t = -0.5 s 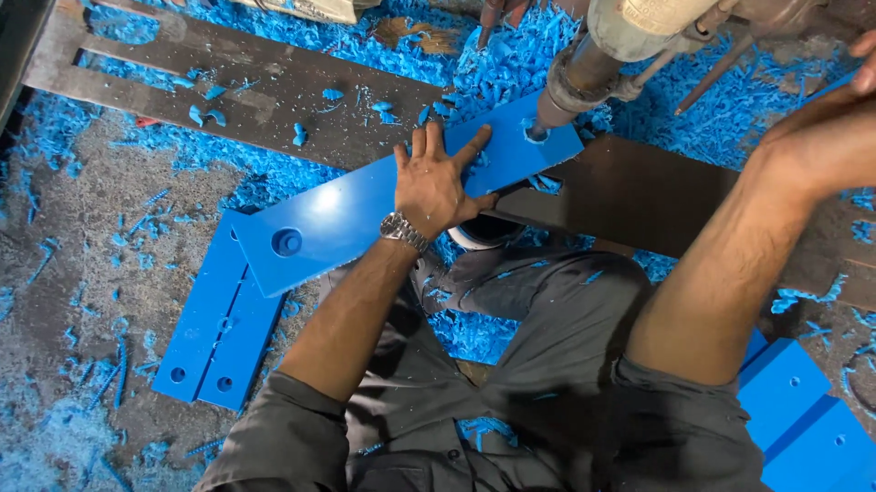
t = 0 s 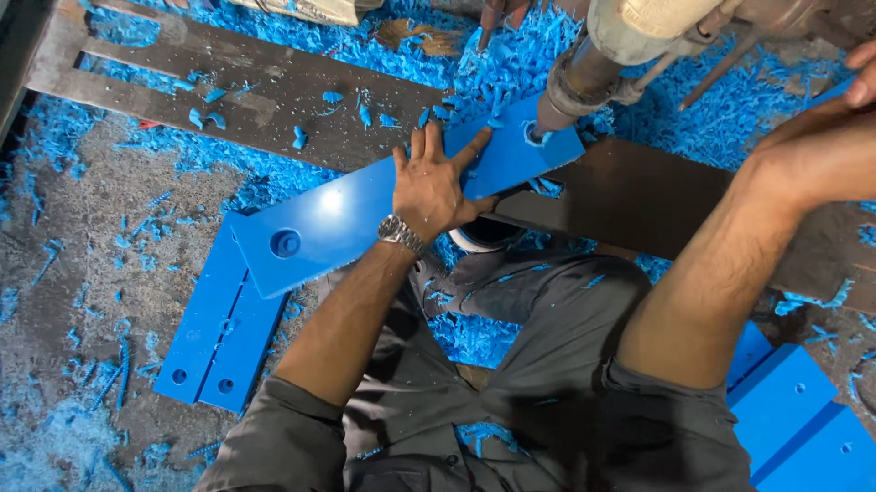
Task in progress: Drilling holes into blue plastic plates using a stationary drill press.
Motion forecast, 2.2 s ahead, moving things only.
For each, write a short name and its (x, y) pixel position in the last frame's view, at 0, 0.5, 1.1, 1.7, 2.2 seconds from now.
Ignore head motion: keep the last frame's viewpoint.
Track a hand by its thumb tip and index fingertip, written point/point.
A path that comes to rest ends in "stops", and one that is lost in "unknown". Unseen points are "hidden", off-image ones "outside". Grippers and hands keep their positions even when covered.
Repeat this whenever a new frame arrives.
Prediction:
drill press feed lever: (843, 33) (824, 53) (823, 50) (828, 62) (834, 56)
right hand: outside/(864, 90) outside/(856, 124) outside/(843, 132) (869, 146)/(839, 152) outside/(850, 136)

